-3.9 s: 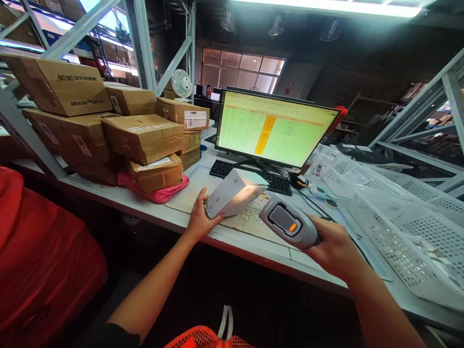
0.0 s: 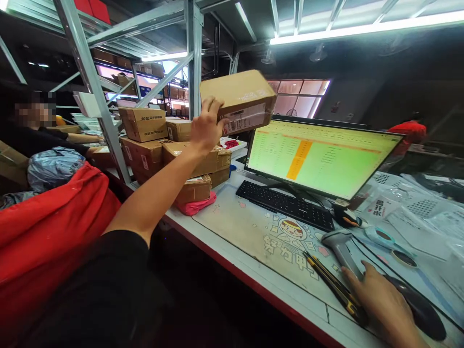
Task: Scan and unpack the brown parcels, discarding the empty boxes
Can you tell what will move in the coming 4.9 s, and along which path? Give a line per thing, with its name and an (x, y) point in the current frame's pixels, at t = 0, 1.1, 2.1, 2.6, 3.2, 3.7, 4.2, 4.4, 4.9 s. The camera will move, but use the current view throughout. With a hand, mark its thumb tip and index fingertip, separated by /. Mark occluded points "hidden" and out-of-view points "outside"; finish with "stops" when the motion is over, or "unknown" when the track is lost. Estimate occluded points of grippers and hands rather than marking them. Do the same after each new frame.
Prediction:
grey barcode scanner: (342, 251) hidden (306, 268) (295, 250) (336, 236) (352, 270) stops
flat brown parcel with white lettering: (238, 102) (262, 227) (264, 222) (265, 220) (262, 230) (258, 230) (258, 231) (258, 234) (257, 244)
left hand: (225, 120)/(224, 105) (248, 213)/(250, 205) (263, 219)/(252, 213) (263, 212)/(251, 208) (260, 239)/(255, 227) (244, 241)/(247, 227) (229, 253)/(240, 233) (228, 251)/(242, 241) (227, 220)/(233, 212)

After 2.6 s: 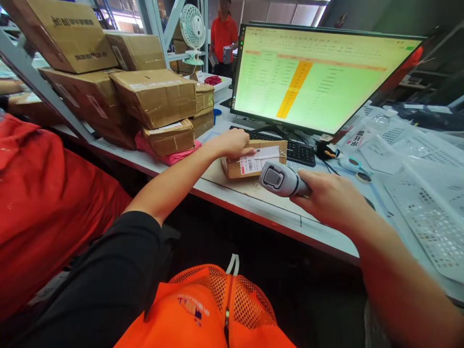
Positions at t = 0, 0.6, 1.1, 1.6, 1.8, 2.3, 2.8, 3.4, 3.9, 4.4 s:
grey barcode scanner: (284, 181) (322, 164) (329, 191) stops
flat brown parcel with white lettering: (256, 159) (253, 169) (249, 171) (249, 172) (249, 174) (249, 180) (256, 180) (235, 171) (234, 173) (244, 177)
black and yellow utility knife: (310, 204) (310, 204) (310, 204) (310, 204) (310, 204) (310, 204) (297, 194) (288, 185) (266, 183) (332, 200)
left hand: (254, 152)/(242, 151) (252, 178)/(245, 168) (236, 182)/(238, 169) (223, 193)/(231, 175) (221, 193)/(234, 182) (218, 164)/(222, 157) (237, 194)/(225, 153) (224, 186)/(246, 152) (226, 186)/(246, 157) (222, 195)/(213, 152)
right hand: (293, 195)/(296, 189) (315, 177)/(323, 177) (307, 160)/(307, 159) (289, 154)/(288, 154) (286, 161)/(286, 159) (282, 189)/(276, 189) (295, 199)/(296, 190) (280, 193)/(282, 174) (270, 200)/(273, 175) (307, 189)/(307, 173)

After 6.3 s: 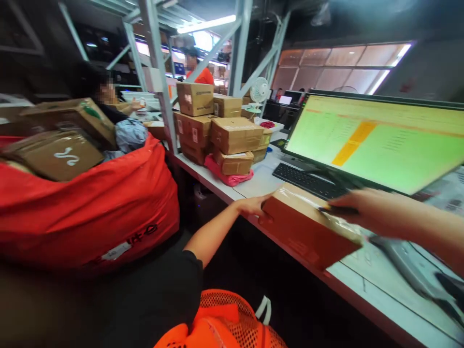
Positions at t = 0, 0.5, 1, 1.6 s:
flat brown parcel with white lettering: (308, 227) (320, 230) (312, 225) (312, 222)
left hand: (270, 224)/(283, 199) (314, 227)/(309, 192) (319, 224)/(307, 205) (322, 224)/(305, 205)

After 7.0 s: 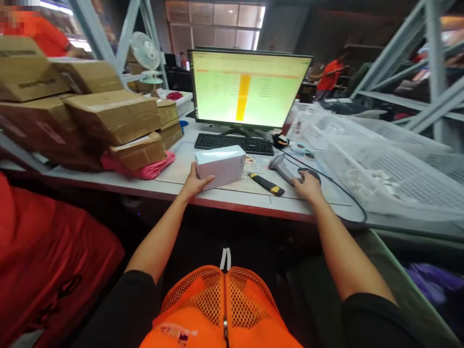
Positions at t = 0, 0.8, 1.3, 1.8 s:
grey barcode scanner: (284, 170) (273, 177) (280, 164) (290, 172)
right hand: (293, 178)/(298, 172) (278, 189)/(280, 184) (280, 172)/(286, 170) (249, 156)/(250, 148)

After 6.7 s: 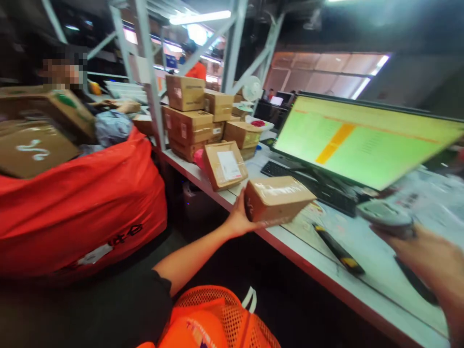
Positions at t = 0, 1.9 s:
grey barcode scanner: (388, 217) (359, 202)
left hand: (268, 228)/(245, 185) (259, 224)/(259, 195)
right hand: (378, 229)/(390, 234) (351, 214)/(355, 219)

